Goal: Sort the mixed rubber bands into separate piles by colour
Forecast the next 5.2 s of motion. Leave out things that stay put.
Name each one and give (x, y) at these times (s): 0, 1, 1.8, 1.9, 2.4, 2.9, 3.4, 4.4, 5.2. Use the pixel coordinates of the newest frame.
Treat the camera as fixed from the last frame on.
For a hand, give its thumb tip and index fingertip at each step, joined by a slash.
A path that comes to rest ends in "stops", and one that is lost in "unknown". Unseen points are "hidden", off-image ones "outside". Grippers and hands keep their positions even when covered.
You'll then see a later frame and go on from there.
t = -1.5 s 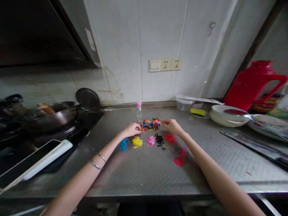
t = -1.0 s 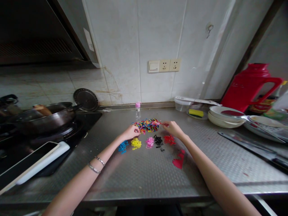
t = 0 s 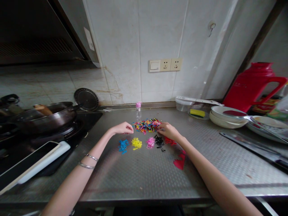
pink rubber band: hidden hidden hidden hidden (144, 133) (145, 132) (152, 138) hidden hidden
left hand: (134, 133)/(133, 134) (134, 131)/(134, 133) (137, 130)/(136, 131) (137, 129)/(137, 130) (143, 133)/(145, 134) (145, 133)/(145, 134) (150, 139)/(151, 140) (142, 123)/(141, 125) (142, 131)/(142, 132)
right hand: (159, 131)/(158, 130) (160, 128)/(158, 128) (176, 134)/(173, 134) (175, 132)/(172, 132) (160, 115)/(157, 117) (162, 127)/(161, 128) (160, 132)/(162, 131) (167, 131)/(167, 129) (162, 127)/(164, 128)

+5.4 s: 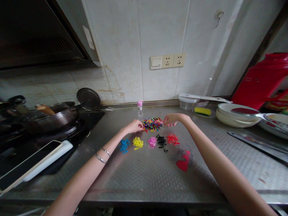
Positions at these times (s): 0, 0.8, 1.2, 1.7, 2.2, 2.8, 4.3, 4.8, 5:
red rubber band: hidden (144, 124) (150, 125) (173, 137) hidden hidden hidden hidden hidden
left hand: (143, 130)/(144, 131) (144, 125)/(145, 125) (150, 126)/(151, 127) (171, 138)/(174, 136) (146, 123)/(147, 123) (143, 130)/(144, 130) (144, 130)/(145, 131) (149, 129)/(149, 130) (158, 130)/(159, 132)
right hand: (166, 127)/(166, 127) (168, 122)/(166, 121) (165, 122)/(162, 121) (164, 122)/(160, 121) (167, 120)/(163, 119) (172, 126)/(168, 126) (168, 123)/(165, 124) (174, 125)/(170, 124) (174, 124)/(171, 123)

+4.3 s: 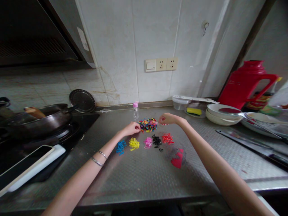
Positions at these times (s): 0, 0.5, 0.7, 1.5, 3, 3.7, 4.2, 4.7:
blue rubber band: hidden hidden hidden hidden (130, 127) (129, 127) (128, 128) (123, 138)
left hand: (140, 131)/(141, 132) (144, 129)/(145, 131) (153, 130)/(154, 132) (134, 124)/(134, 125) (128, 127)/(129, 128) (129, 128)/(129, 126) (129, 128)/(129, 128) (121, 139)/(123, 138)
right hand: (163, 123)/(160, 125) (168, 125)/(165, 124) (168, 124)/(165, 124) (164, 126)/(161, 125) (151, 124)/(150, 124) (130, 134)/(128, 134) (149, 124)/(147, 123) unknown

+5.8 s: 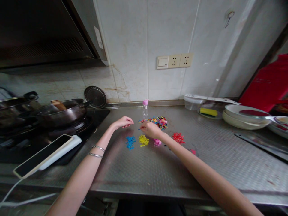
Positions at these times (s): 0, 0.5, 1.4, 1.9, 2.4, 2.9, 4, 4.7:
yellow rubber band: hidden hidden hidden (141, 124) (143, 133) hidden hidden hidden
left hand: (134, 123)/(134, 125) (134, 123)/(135, 123) (139, 122)/(140, 122) (140, 125)/(140, 126) (143, 133)/(143, 134) (141, 124)/(141, 126) (140, 124)/(140, 125) (149, 129)/(149, 129)
right hand: (142, 129)/(140, 130) (145, 125)/(143, 126) (163, 120)/(162, 121) (167, 124)/(165, 123) (169, 126)/(165, 124) (170, 126)/(164, 124) (149, 133)/(144, 133) (162, 123)/(159, 122)

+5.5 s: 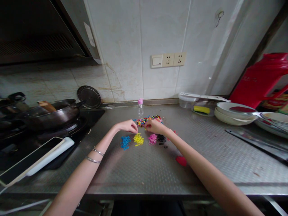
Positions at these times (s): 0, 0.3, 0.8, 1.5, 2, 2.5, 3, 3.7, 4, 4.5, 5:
yellow rubber band: (145, 127) (144, 128) (137, 135) hidden hidden hidden hidden hidden hidden hidden hidden
blue rubber band: hidden hidden (134, 121) (134, 121) (129, 127) (125, 136) hidden hidden hidden hidden hidden
yellow rubber band: hidden hidden hidden hidden hidden hidden hidden (153, 124) (152, 124) (139, 132) hidden
left hand: (136, 133)/(137, 133) (137, 130)/(137, 130) (133, 123)/(134, 123) (134, 121)/(134, 121) (128, 128)/(128, 128) (125, 135)/(124, 137) (133, 121)/(133, 123) (133, 121)/(131, 124) (133, 122)/(132, 124) (133, 121)/(132, 124) (137, 121)/(137, 121)
right hand: (149, 128)/(145, 128) (148, 129)/(143, 129) (143, 136)/(137, 135) (152, 123)/(149, 122) (156, 127)/(153, 126) (156, 127)/(154, 128) (156, 127)/(154, 129) (155, 125)/(153, 126) (155, 125)/(153, 125) (143, 133)/(140, 132) (157, 118)/(155, 118)

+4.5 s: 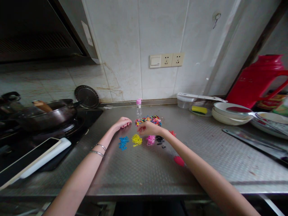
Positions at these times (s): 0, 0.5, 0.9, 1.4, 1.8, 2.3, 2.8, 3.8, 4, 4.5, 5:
yellow rubber band: hidden hidden (151, 127) (149, 127) (139, 135) hidden hidden hidden hidden hidden hidden
left hand: (131, 122)/(130, 124) (135, 121)/(135, 122) (150, 128)/(152, 128) (148, 128)/(149, 129) (139, 136)/(138, 136) (137, 126)/(137, 127) (137, 126)/(138, 127) stops
right hand: (141, 134)/(138, 133) (155, 118)/(153, 118) (160, 120)/(158, 120) (157, 126)/(155, 127) (155, 128)/(155, 128) (156, 126)/(155, 127) (157, 125)/(155, 126) (156, 126)/(154, 127) stops

